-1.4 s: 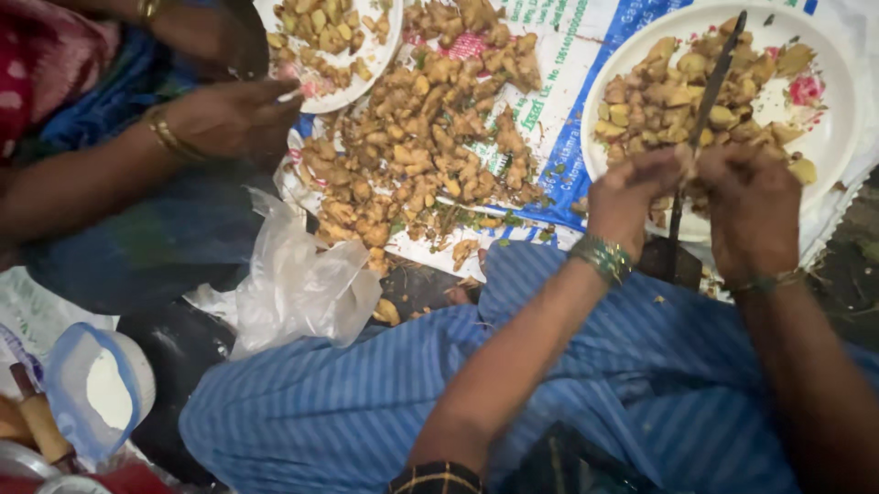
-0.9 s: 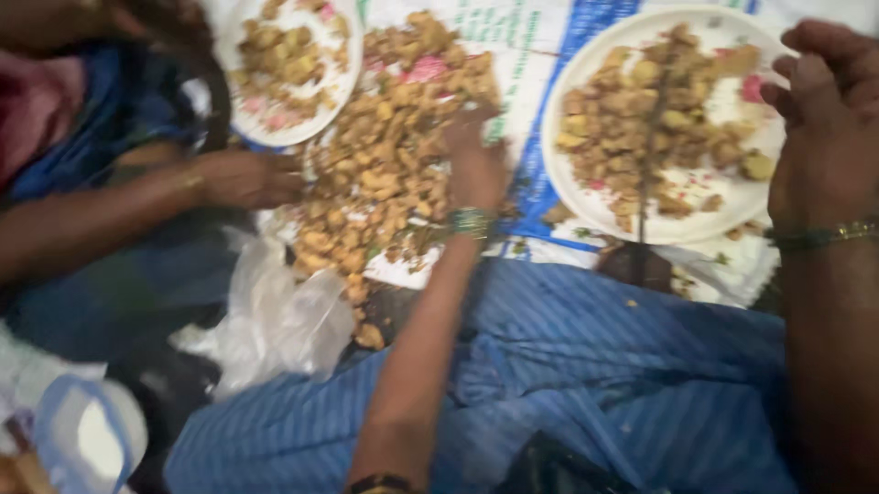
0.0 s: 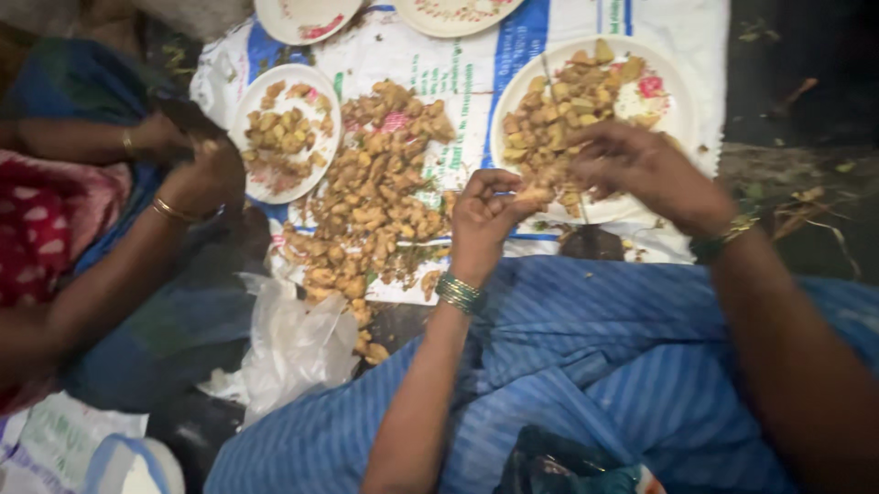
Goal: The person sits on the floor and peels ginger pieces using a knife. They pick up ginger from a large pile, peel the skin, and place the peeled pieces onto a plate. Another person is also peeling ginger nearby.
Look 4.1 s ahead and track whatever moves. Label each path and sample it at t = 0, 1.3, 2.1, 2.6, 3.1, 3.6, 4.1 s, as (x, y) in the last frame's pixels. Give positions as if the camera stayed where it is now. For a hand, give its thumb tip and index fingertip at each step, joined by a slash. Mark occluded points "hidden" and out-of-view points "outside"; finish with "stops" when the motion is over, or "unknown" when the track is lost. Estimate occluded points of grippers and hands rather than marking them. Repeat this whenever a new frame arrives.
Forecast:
ginger piece: (537, 192) (579, 150) (574, 133) (582, 152) hidden hidden hidden
left hand: (525, 202)/(513, 178) (569, 163)/(562, 147) (564, 150)/(556, 133) (573, 157)/(572, 152) (537, 119)/(542, 108) (461, 218)/(450, 203) (498, 195)/(495, 182)
right hand: (590, 164)/(577, 143) (594, 147)/(589, 125) (596, 129)/(591, 115) (590, 148)/(593, 138) (622, 112)/(620, 101) (696, 81)/(696, 60) (577, 190)/(569, 158)

